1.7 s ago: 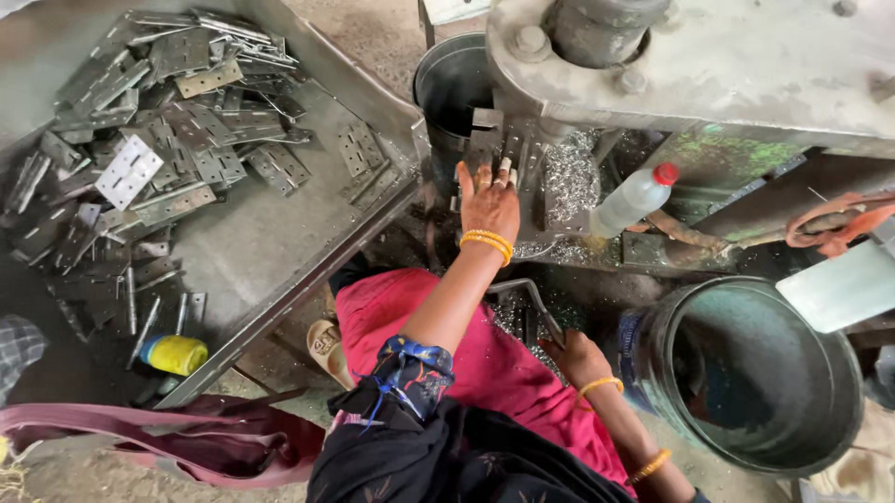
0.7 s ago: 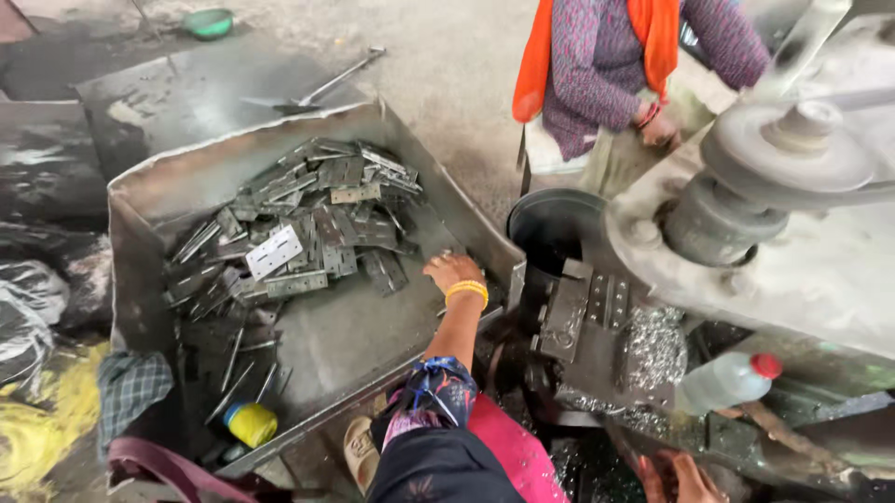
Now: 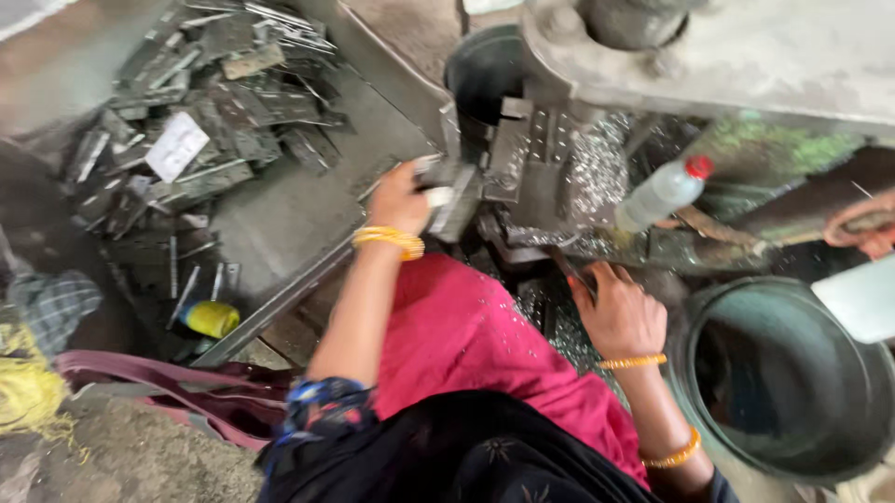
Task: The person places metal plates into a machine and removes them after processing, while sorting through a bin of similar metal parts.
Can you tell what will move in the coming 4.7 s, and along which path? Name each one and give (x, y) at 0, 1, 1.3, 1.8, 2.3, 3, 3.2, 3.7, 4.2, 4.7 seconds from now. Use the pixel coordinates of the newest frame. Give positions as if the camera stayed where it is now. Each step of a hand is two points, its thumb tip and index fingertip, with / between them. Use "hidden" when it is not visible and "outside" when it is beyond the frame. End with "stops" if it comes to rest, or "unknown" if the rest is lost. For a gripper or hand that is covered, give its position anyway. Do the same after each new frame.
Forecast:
bent metal lever handle: (568, 270) (570, 315) (565, 303) (562, 310) (566, 308) (565, 311) (565, 300) (573, 277) (569, 284) (575, 289)
perforated steel hinge: (454, 200) (542, 173) (541, 170) (541, 156) (547, 153) (552, 133) (544, 147) (545, 176) (539, 190) (544, 167)
left hand: (439, 194)/(427, 166) (538, 212)/(530, 183) (541, 217)/(524, 189) (534, 202)/(532, 173) (531, 194)/(534, 169) (541, 167)/(540, 147) (535, 178)/(534, 153) (551, 193)/(548, 185) (537, 219)/(531, 194) (539, 205)/(536, 187)
right hand: (574, 282)/(594, 275) (566, 335)/(588, 334) (567, 327)/(590, 329) (563, 328)/(584, 332) (569, 332)/(589, 339) (566, 336)/(586, 340) (565, 321)/(588, 312) (576, 281)/(605, 261) (568, 310)/(599, 303) (578, 326)/(600, 325)

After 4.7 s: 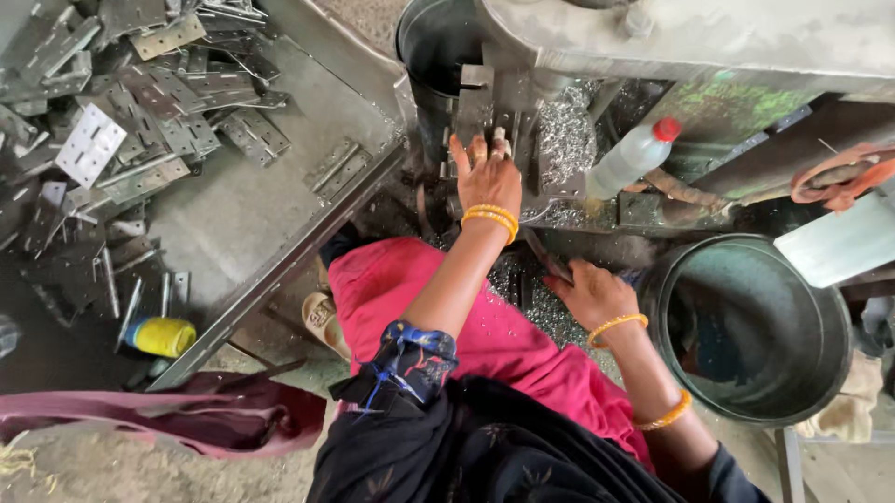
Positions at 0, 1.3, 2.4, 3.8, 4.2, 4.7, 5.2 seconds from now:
bent metal lever handle: (545, 257) (542, 272) (544, 259) (538, 281) (541, 286) (540, 270) (539, 261)
perforated steel hinge: (506, 136) (512, 96) (512, 96) hidden hidden hidden hidden
perforated steel hinge: (337, 169) (331, 176) (510, 172) (503, 129) (510, 125) (519, 144) (504, 158)
left hand: (504, 176)/(500, 157) (396, 180)/(386, 156) (517, 201)/(508, 187) (496, 169)/(495, 154) (496, 164)/(496, 146) (539, 173)/(537, 160) (504, 184)/(498, 158)
right hand: (551, 293)/(572, 290) (559, 276)/(585, 252) (549, 276)/(578, 255) (543, 311)/(563, 311) (540, 309)/(563, 299) (548, 278)/(577, 271) (543, 295)/(568, 291)

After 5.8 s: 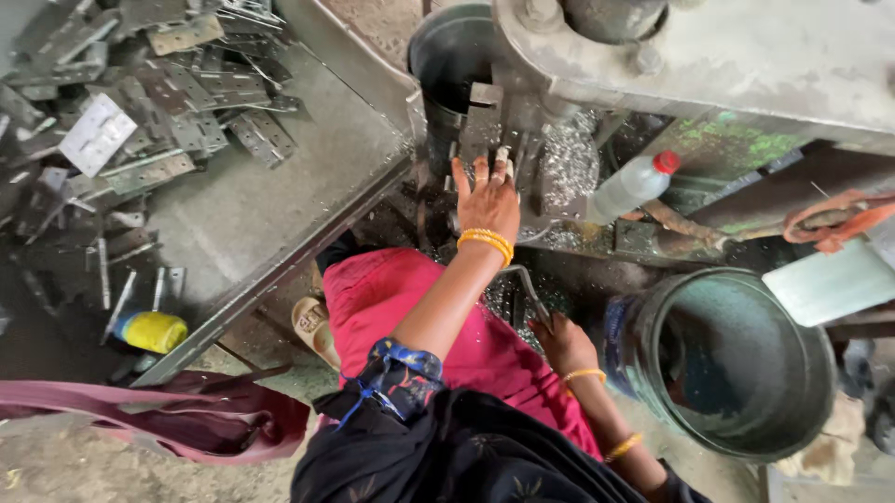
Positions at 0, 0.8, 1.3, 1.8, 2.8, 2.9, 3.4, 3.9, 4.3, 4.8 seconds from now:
perforated steel hinge: (513, 156) (518, 137) (518, 150) (518, 150) (518, 150) (518, 150) (518, 150) (518, 150) hidden hidden
perforated steel hinge: (263, 138) (263, 138) (251, 175) (319, 179) (312, 207) (357, 146) (400, 60) (530, 206) (516, 182) (519, 180)
left hand: (508, 192)/(506, 173) (511, 181)/(506, 159) (306, 183)/(269, 166) (333, 202)/(309, 189) (321, 201)/(329, 183) (357, 176)/(355, 150) (398, 122)/(404, 93) (531, 231)/(524, 191) (517, 213)/(506, 183) (507, 211)/(504, 182)
right hand: (530, 320)/(550, 327) (535, 325)/(556, 328) (565, 309)/(581, 300) (561, 306)/(573, 300) (539, 322)/(565, 293) (539, 324)/(566, 296) (541, 325)/(564, 298) (542, 315)/(563, 295) (543, 326)/(564, 319) (541, 332)/(558, 330)

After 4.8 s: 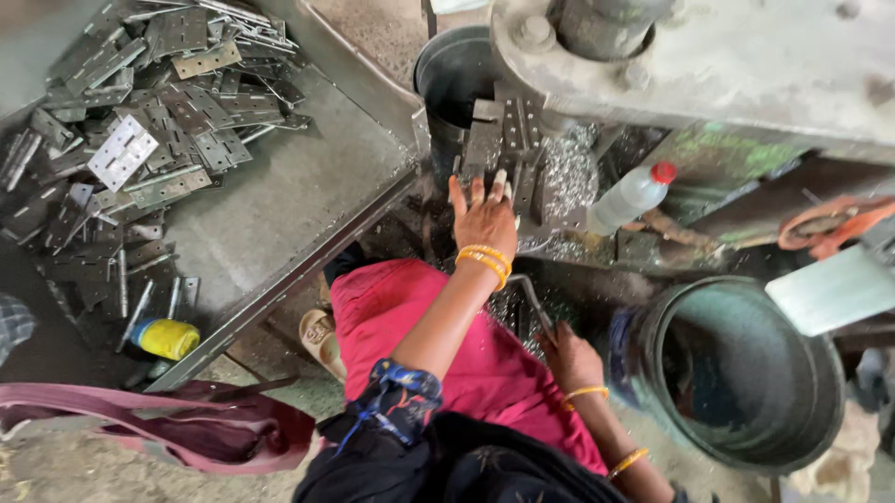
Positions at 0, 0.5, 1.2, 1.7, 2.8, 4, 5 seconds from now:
bent metal lever handle: (538, 307) (540, 301) (538, 309) (539, 304) (545, 284) (541, 299) (538, 300)
perforated steel hinge: (515, 182) (519, 159) (520, 157) (525, 149) (519, 193) (515, 155) (513, 158)
left hand: (506, 214)/(503, 186) (509, 194)/(509, 167) (507, 181)/(508, 158) (510, 173)/(513, 152) (516, 219)/(509, 205) (508, 193)/(508, 163) (508, 193)/(503, 175)
right hand: (539, 334)/(556, 333) (546, 331)/(564, 333) (539, 332)/(558, 336) (534, 331)/(554, 334) (543, 315)/(572, 301) (539, 332)/(559, 333) (544, 327)/(569, 328)

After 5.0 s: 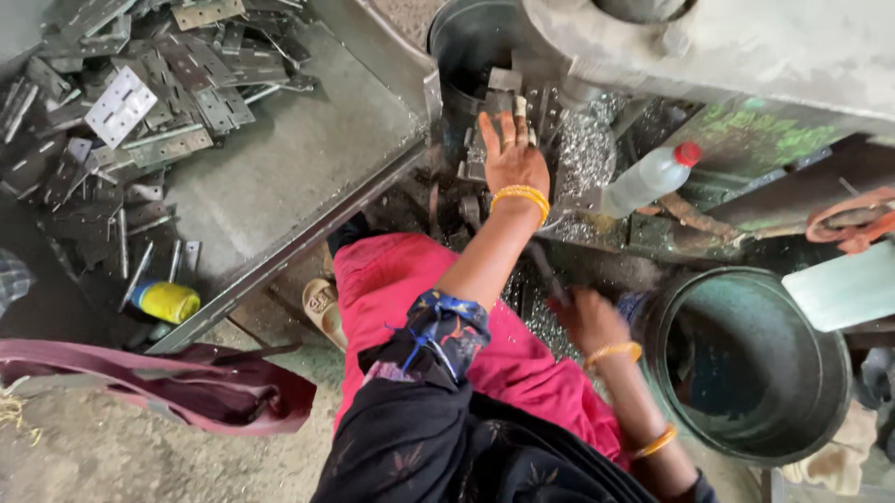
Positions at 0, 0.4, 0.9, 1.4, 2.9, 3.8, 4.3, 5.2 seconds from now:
bent metal lever handle: (547, 272) (565, 283) (570, 265) (565, 251) (560, 258) (558, 267) (557, 268) (551, 290)
perforated steel hinge: hidden hidden hidden hidden hidden (270, 170) (466, 152) (532, 168)
yellow and blue bottle: (166, 300) (166, 300) (166, 300) (181, 275) (185, 282) stops
left hand: (528, 159)/(523, 139) (507, 147)/(500, 120) (189, 203)/(114, 194) (270, 188)/(220, 184) (274, 196)/(263, 193) (292, 186)/(293, 179) (457, 179)/(457, 160) (522, 186)/(522, 166)
right hand: (551, 300)/(575, 303) (560, 309)/(579, 308) (608, 274)/(613, 292) (601, 265)/(609, 268) (585, 275)/(601, 272) (568, 288)/(585, 275) (566, 296)/(589, 276) (551, 320)/(570, 318)

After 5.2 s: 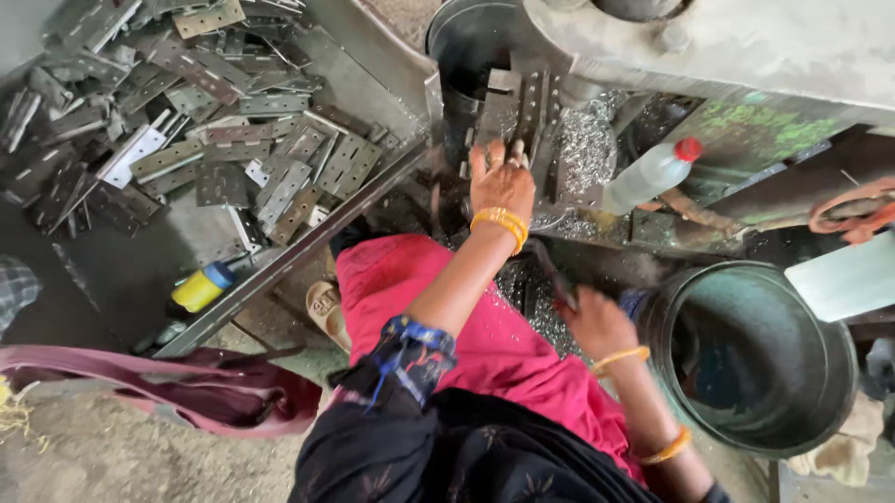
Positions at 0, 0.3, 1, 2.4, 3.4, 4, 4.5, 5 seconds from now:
perforated steel hinge: (526, 154) (531, 136) (528, 113) (555, 122) (522, 150) (512, 140) (515, 119) (521, 92)
left hand: (517, 172)/(515, 153) (517, 168)/(519, 136) (508, 160)/(516, 133) (564, 161)/(554, 163) (519, 186)/(510, 177) (509, 172)/(505, 162) (504, 164)/(499, 161) (515, 141)/(507, 119)

